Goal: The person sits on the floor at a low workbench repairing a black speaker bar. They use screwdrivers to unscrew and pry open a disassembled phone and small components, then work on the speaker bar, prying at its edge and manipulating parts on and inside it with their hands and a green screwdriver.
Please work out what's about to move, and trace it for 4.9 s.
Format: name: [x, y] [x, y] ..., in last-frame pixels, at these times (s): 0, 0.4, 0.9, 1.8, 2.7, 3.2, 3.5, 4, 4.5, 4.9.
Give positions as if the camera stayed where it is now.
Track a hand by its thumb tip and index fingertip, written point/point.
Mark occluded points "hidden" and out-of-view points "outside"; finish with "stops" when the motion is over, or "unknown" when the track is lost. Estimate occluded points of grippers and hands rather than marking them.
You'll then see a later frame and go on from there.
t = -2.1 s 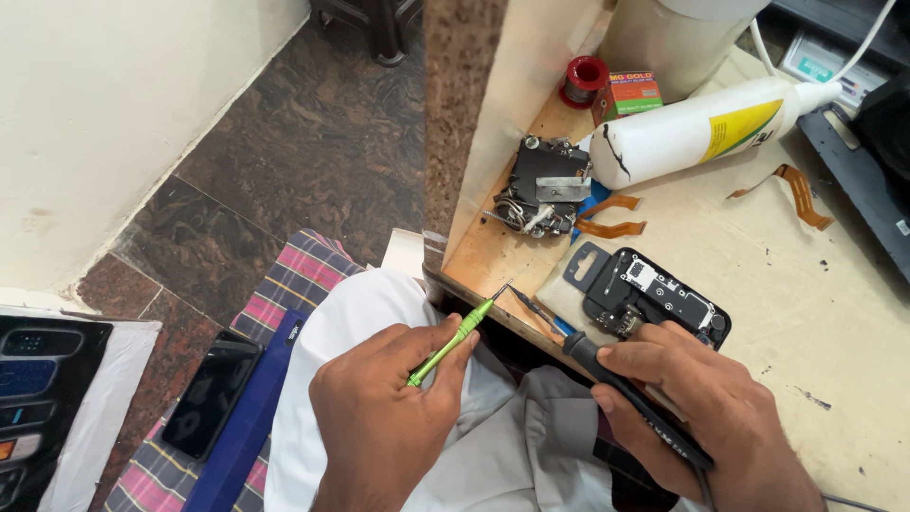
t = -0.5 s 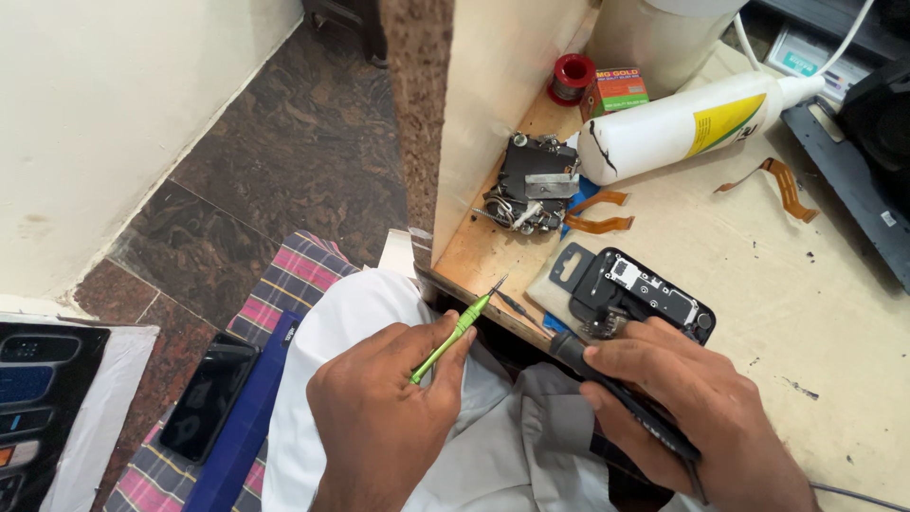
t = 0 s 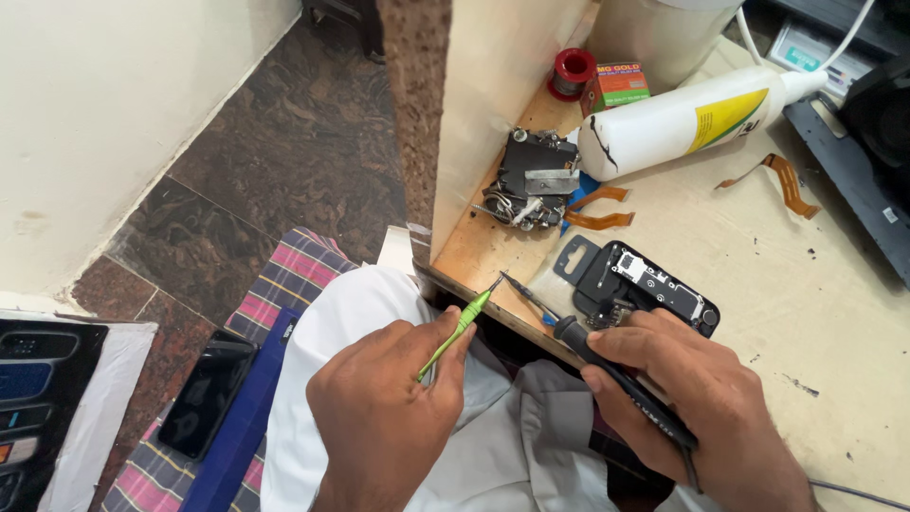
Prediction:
left hand: [468, 334]/[452, 310] [467, 337]/[453, 312] [472, 332]/[456, 314] [482, 330]/[449, 316] [471, 325]/[448, 329] [476, 332]/[448, 321] [471, 327]/[448, 331] [471, 322]/[456, 338] [465, 322]/[447, 342] [474, 339]/[442, 309]

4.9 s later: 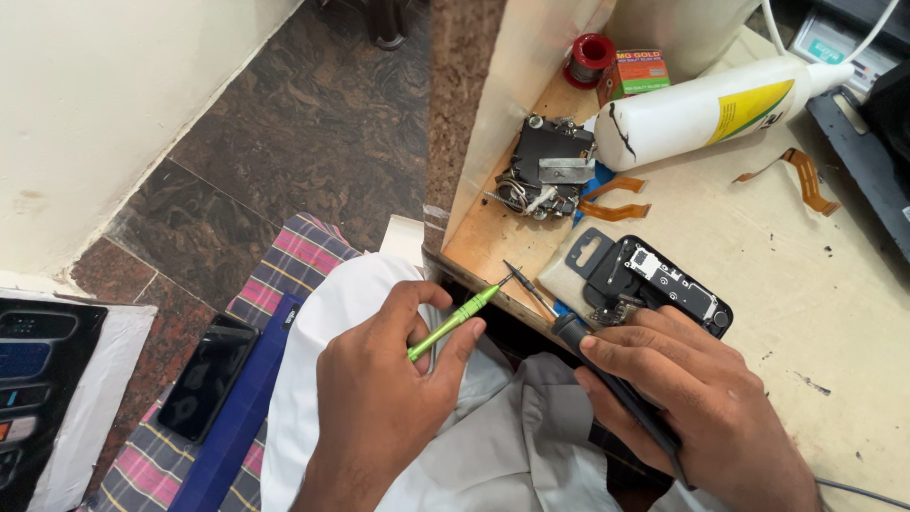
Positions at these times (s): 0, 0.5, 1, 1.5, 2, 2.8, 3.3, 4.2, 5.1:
left hand: [478, 330]/[446, 298] [468, 320]/[449, 317] [460, 305]/[443, 318] [466, 310]/[445, 313] [467, 307]/[445, 305] [464, 306]/[440, 302] [464, 306]/[440, 304] [464, 307]/[440, 305] [458, 300]/[441, 315]

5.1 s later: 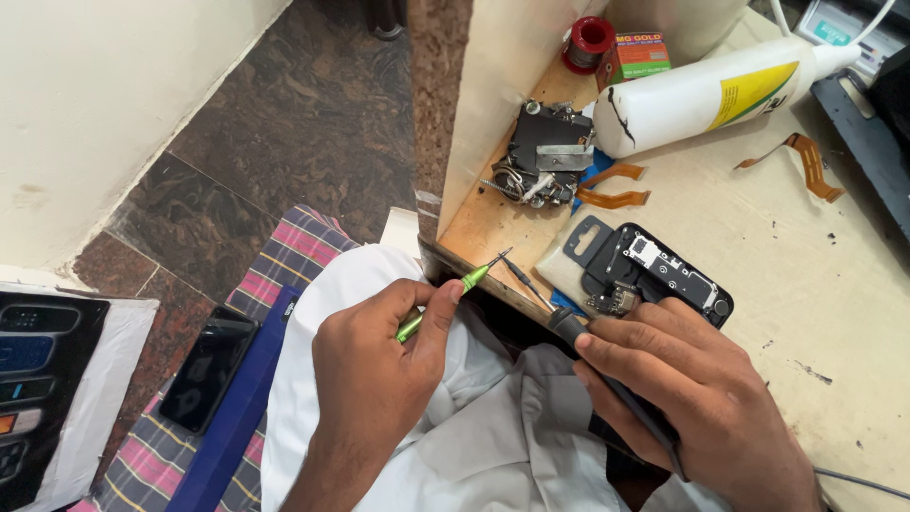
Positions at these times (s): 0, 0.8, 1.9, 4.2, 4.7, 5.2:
green precision screwdriver: [448, 297] [446, 302] [449, 302] hidden hidden [488, 278]

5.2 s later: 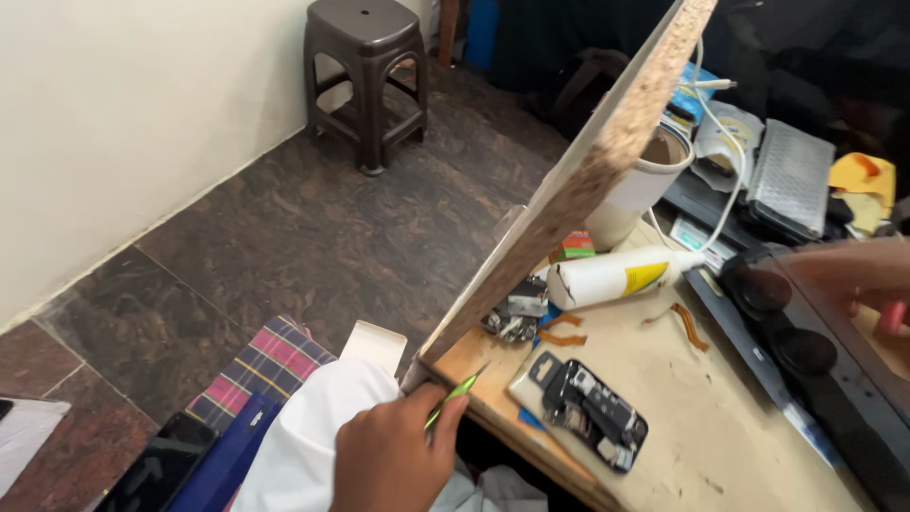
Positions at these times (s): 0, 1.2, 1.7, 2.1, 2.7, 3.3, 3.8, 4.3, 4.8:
green precision screwdriver: [454, 397] [481, 390] [483, 392] [486, 387] [491, 385] [524, 397] [575, 310] [510, 343] [509, 327]
small flat metal blade: [528, 304] hidden hidden hidden hidden hidden [588, 291] [688, 335] [559, 388]
left hand: [457, 402]/[441, 403] [486, 397]/[469, 416] [489, 396]/[468, 427] [493, 395]/[469, 425] [496, 394]/[476, 420] [528, 398]/[519, 386] [573, 317]/[573, 298] [521, 345]/[509, 329] [506, 336]/[500, 311]
right hand: [726, 344]/[708, 314] [585, 289]/[595, 285] [589, 285]/[581, 264] [592, 272]/[584, 266] [635, 265]/[641, 280] [610, 273]/[594, 273] [611, 276]/[603, 277] [713, 334]/[710, 322] [577, 393]/[581, 380]

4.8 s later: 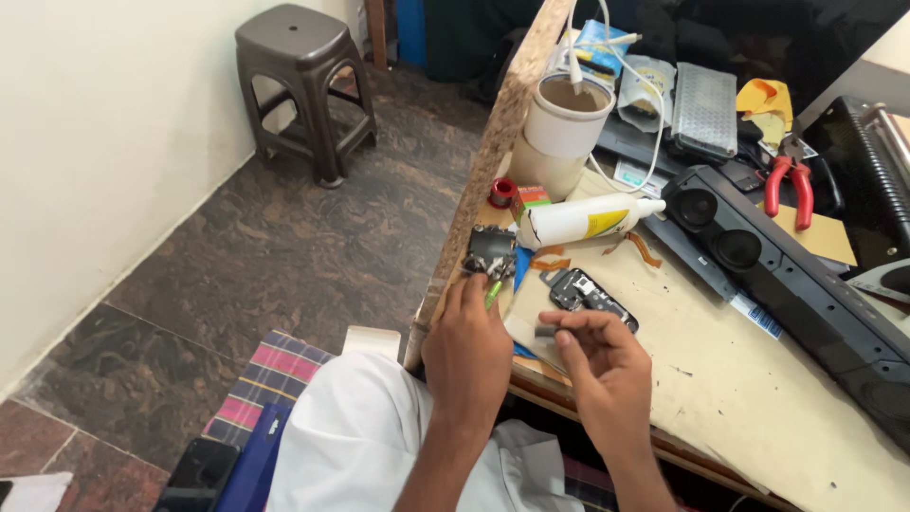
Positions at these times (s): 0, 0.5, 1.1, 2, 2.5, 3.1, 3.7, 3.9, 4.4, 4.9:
green precision screwdriver: [492, 293] [487, 342] [493, 352] stops
small flat metal blade: [546, 331] [568, 313] hidden hidden hidden hidden hidden hidden hidden hidden
disassembled black phone: [593, 302] [601, 283] [607, 295] stops
left hand: [492, 301]/[481, 280] [475, 335]/[475, 333] [499, 361]/[495, 376] [511, 358]/[509, 391] [512, 363]/[510, 399] [509, 357]/[510, 400] [512, 358]/[509, 396] [513, 363]/[509, 396] [508, 385]/[497, 387] [492, 395]/[473, 378]
right hand: [564, 337]/[565, 325] [569, 316]/[586, 266] [512, 347]/[508, 329] [518, 323]/[516, 313] [522, 320]/[519, 313] [527, 323]/[525, 313] [522, 315]/[526, 310] [527, 318]/[523, 309] [518, 314]/[522, 314] [515, 317]/[519, 314]

